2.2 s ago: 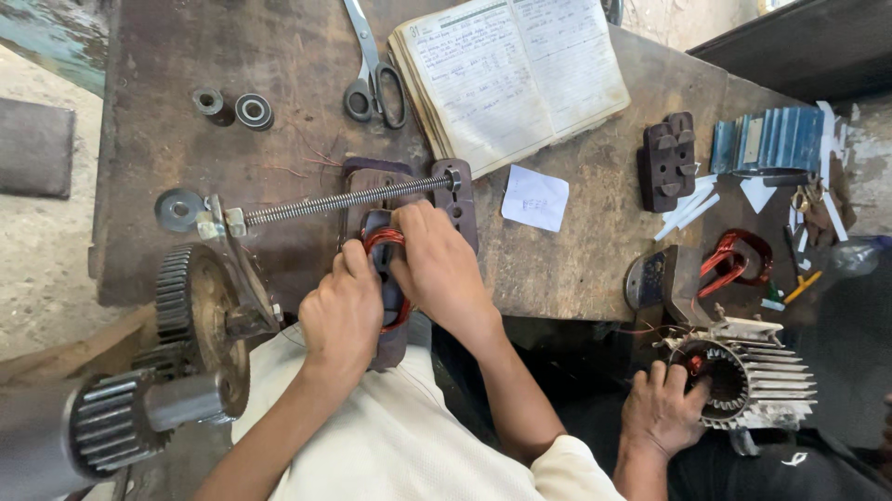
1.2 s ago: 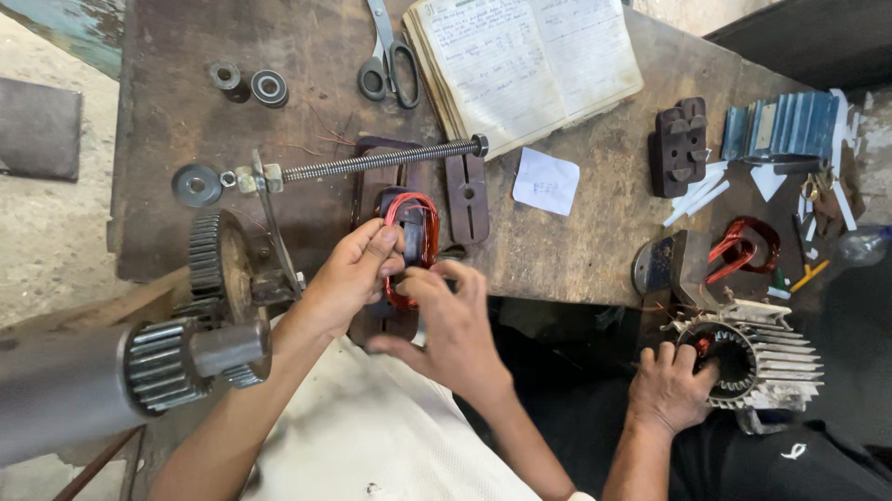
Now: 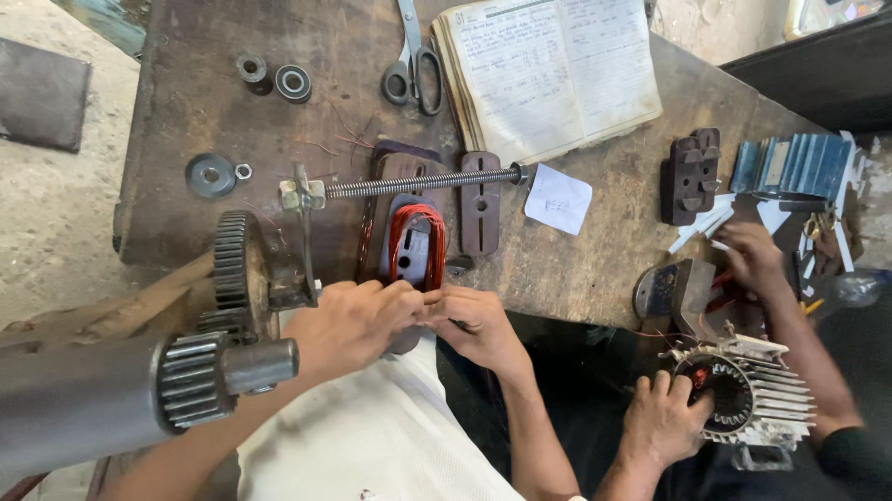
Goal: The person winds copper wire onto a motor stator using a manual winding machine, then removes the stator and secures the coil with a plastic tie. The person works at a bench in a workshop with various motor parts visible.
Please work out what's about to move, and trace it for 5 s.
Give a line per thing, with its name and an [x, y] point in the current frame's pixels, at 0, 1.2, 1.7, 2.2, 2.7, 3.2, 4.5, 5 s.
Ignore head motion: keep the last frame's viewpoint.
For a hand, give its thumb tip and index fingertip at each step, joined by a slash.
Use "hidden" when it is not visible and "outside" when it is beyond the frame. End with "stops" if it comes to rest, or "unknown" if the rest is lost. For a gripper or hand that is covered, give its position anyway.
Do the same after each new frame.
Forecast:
red copper wire coil: [417, 253] [421, 251] [424, 247] [423, 242] [427, 225] [425, 223] [451, 211] [446, 206]
short thin tie wire: hidden [328, 85] [329, 96] [463, 189] [438, 273] [438, 270] [446, 234] hidden
left hand: [399, 327]/[413, 304] [414, 312]/[412, 303] [410, 312]/[415, 301] [412, 306]/[411, 295] [428, 285]/[430, 267] [424, 273]/[424, 259] [445, 216]/[444, 198] [425, 242]/[446, 212]
right hand: [425, 323]/[423, 315] [336, 110]/[328, 79] [333, 111]/[330, 91] [472, 196]/[476, 182] [445, 269]/[446, 257] [443, 275]/[440, 262] [447, 252]/[452, 240] [444, 256]/[452, 244]

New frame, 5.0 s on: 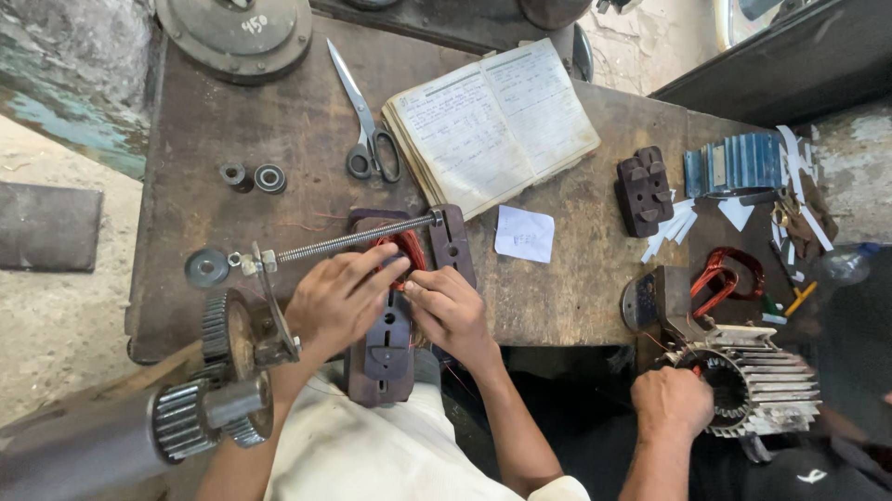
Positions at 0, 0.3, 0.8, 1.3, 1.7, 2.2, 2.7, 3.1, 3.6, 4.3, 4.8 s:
red copper wire coil: [400, 256] [397, 258] [396, 257] [393, 257] [399, 257] [396, 259] [399, 260] [400, 259] [405, 251] [459, 256] [433, 266]
left hand: [388, 291]/[400, 262] [386, 290]/[398, 271] [382, 291]/[396, 271] [385, 297]/[397, 287] [402, 270]/[396, 261] [389, 299]/[410, 286] [394, 293]/[402, 279] [400, 288]/[410, 271] [414, 273]/[416, 258] [365, 326]/[348, 287] [364, 323]/[356, 294]
right hand: [407, 300]/[410, 288] [405, 298]/[409, 285] [409, 294]/[409, 281] [411, 295]/[409, 282] [412, 292]/[414, 284] [412, 296]/[425, 295] [417, 295]/[418, 285] [418, 289]/[427, 283] [426, 278]/[434, 267] [475, 291]/[476, 281] [401, 304]/[417, 260]

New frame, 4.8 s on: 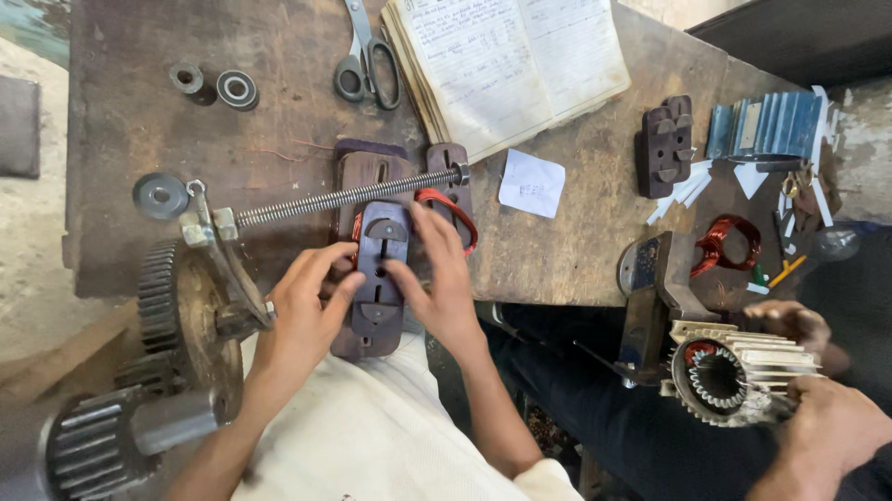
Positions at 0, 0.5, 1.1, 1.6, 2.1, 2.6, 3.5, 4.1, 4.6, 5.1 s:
red copper wire coil: [355, 234] [355, 234] [344, 264] [361, 278] [356, 284] [352, 286] [355, 282] [371, 277] [375, 278] [379, 280]
dark slotted coil former block: [381, 270] [386, 277] [389, 278] [497, 153] [487, 136] stops
left hand: [357, 279]/[349, 246] [352, 271]/[353, 237] [349, 272]/[358, 239] [351, 270]/[353, 240] [349, 276]/[350, 244] [370, 261]/[335, 239] [360, 258]/[336, 253] stops
right hand: [401, 262]/[423, 212] [397, 252]/[404, 202] [406, 255]/[417, 205] [512, 137]/[527, 103] [402, 230]/[400, 210] [379, 228]/[376, 210] [372, 225]/[366, 202] [373, 232]/[373, 194] [375, 231]/[373, 200] [391, 244]/[383, 217]

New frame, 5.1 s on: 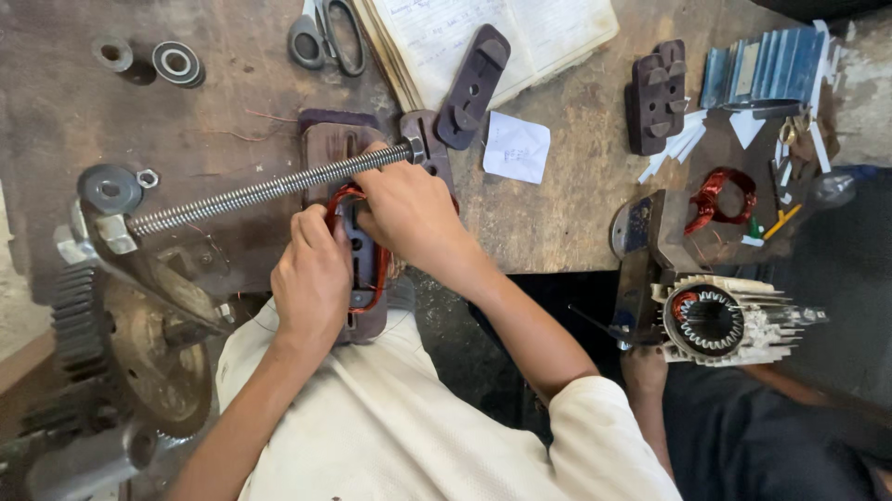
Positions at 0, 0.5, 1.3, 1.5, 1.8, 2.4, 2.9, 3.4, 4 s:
red copper wire coil: [358, 249] [326, 268] [345, 252] [346, 248] [347, 248] [347, 249] [347, 249] [355, 243] [359, 241]
left hand: [344, 226]/[322, 216] [319, 236]/[289, 232] [328, 217]/[305, 218] [329, 217]/[307, 222] [329, 215]/[308, 214] [330, 216]/[308, 208] [330, 216]/[309, 214] [341, 214]/[322, 197] [331, 212]/[346, 236]
right hand: [371, 213]/[361, 184] [319, 217]/[318, 187] [335, 199]/[332, 165] [341, 206]/[338, 168] [344, 196]/[337, 158] [348, 204]/[354, 172] [355, 209]/[346, 174] [363, 197]/[355, 171] [374, 253]/[386, 202]

